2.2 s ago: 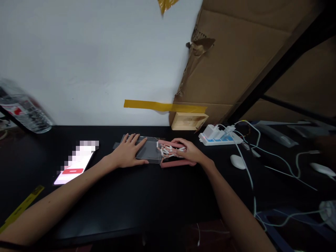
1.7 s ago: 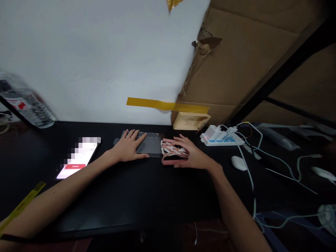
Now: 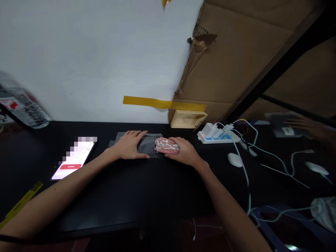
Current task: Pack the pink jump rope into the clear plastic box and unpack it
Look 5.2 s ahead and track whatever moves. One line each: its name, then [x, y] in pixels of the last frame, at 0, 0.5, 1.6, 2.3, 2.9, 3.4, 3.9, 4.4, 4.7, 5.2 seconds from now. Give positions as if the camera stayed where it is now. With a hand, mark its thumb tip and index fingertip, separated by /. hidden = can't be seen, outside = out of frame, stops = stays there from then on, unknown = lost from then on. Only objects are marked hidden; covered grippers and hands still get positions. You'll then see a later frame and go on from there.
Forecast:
pink jump rope: [167, 146] [165, 151] [154, 148] [146, 149] stops
left hand: [149, 158]/[149, 132] [151, 163]/[152, 137] [148, 160]/[147, 135] [151, 164]/[151, 138] stops
right hand: [166, 157]/[167, 140] [170, 152]/[168, 136] [168, 158]/[166, 137] [156, 158]/[155, 141] [166, 149]/[162, 140] [165, 152]/[162, 139] [163, 158]/[160, 147] [164, 154]/[159, 149] [165, 159]/[160, 152] [165, 149]/[164, 138]

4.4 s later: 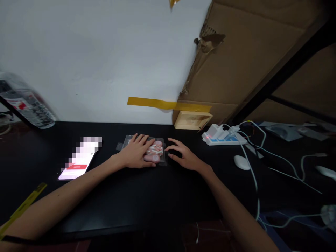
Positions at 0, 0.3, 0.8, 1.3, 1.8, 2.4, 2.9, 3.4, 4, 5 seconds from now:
pink jump rope: [149, 150] [149, 150] [149, 150] [149, 150] [149, 149] [150, 150] [150, 150] [148, 148] [154, 152] [156, 151]
clear plastic box: [144, 150] [144, 150] [145, 150] [144, 150] [144, 150] [145, 149] [144, 150] [143, 148] [154, 153] [157, 152]
left hand: [155, 166]/[157, 140] [155, 166]/[156, 140] [155, 166]/[156, 140] [155, 164]/[156, 140] [155, 164]/[156, 140] [155, 165]/[158, 140] [155, 165]/[157, 140] [155, 160]/[154, 138] [141, 150]/[149, 141] [143, 154]/[145, 142]
right hand: [169, 155]/[164, 151] [170, 160]/[164, 153] [170, 150]/[169, 139] [167, 162]/[164, 142] [173, 149]/[166, 142] [166, 152]/[165, 151] [166, 152]/[162, 148] [159, 161]/[159, 143] [168, 160]/[164, 142] [170, 159]/[167, 141]

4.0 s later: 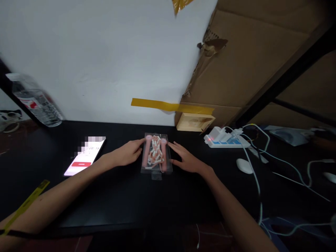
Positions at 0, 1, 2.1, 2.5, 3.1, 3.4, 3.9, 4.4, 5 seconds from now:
pink jump rope: [156, 153] [158, 152] [153, 149] [153, 148] [153, 148] [153, 147] [153, 149] [157, 151] [166, 150]
clear plastic box: [156, 153] [158, 153] [152, 150] [149, 148] stops
left hand: [143, 150]/[151, 141] [145, 154]/[147, 143] [144, 143]/[145, 139] [153, 159]/[147, 137] [154, 159]/[150, 136] [154, 159]/[153, 138] [156, 161]/[154, 139] [157, 163]/[155, 141] [153, 160]/[151, 137]
right hand: [169, 161]/[166, 143] [171, 160]/[169, 142] [174, 151]/[174, 151] [172, 157]/[168, 145] [166, 167]/[166, 146] [174, 156]/[172, 143] [167, 152]/[165, 147] [169, 151]/[168, 150] [181, 150]/[180, 151]

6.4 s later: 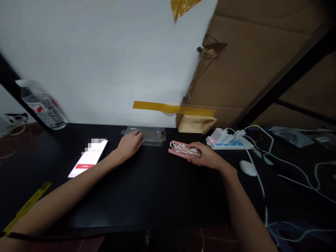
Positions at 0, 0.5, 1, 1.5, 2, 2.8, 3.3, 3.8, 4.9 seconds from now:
pink jump rope: [185, 150] [161, 155] [161, 156] [160, 156] [161, 157] [161, 149] [155, 152] [155, 156] [156, 158]
clear plastic box: [143, 136] [147, 130] stops
left hand: [142, 141]/[141, 138] [152, 148]/[153, 137] [159, 164]/[156, 144] [158, 165]/[157, 146] [160, 162]/[157, 146] [155, 159]/[157, 144] [156, 158]/[168, 160] [159, 155]/[165, 159] [159, 156]/[171, 163]
right hand: [190, 158]/[185, 148] [163, 162]/[162, 144] [165, 168]/[167, 141] [162, 168]/[164, 141] [165, 161]/[163, 143] [181, 144]/[172, 135] [160, 130]/[145, 132] [163, 131]/[146, 134] [162, 130]/[146, 135]

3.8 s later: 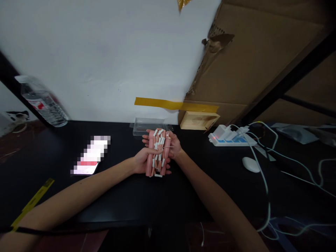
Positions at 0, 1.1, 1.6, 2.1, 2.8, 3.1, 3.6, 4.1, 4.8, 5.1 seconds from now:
pink jump rope: [159, 153] [159, 155] [160, 155] [155, 145] [157, 149] [157, 151] [161, 150] stops
left hand: [162, 152]/[169, 156] [162, 153]/[174, 160] [162, 153]/[174, 159] [160, 147]/[164, 152] [157, 157]/[152, 144] [156, 160]/[157, 145] [155, 156]/[152, 140] [153, 157]/[152, 141] stops

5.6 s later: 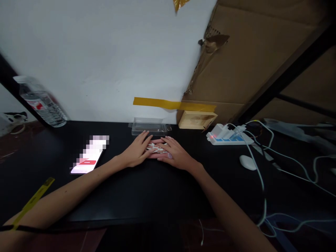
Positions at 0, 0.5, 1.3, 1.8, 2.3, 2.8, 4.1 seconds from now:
pink jump rope: [159, 149] [177, 146] [176, 150] [172, 152] [174, 150] [176, 154] [169, 146]
clear plastic box: [149, 127] [141, 133] [140, 140] [142, 144] stops
left hand: [152, 149]/[153, 136] [142, 136]/[137, 131] [141, 140]/[142, 129] [144, 144]/[145, 133] [146, 161]/[147, 134] [146, 159]/[148, 134] [152, 157]/[147, 133]
right hand: [158, 159]/[155, 144] [179, 154]/[176, 137] [180, 161]/[174, 143] [177, 163]/[171, 143] [180, 161]/[174, 141] [183, 165]/[173, 147] [171, 150]/[168, 137]

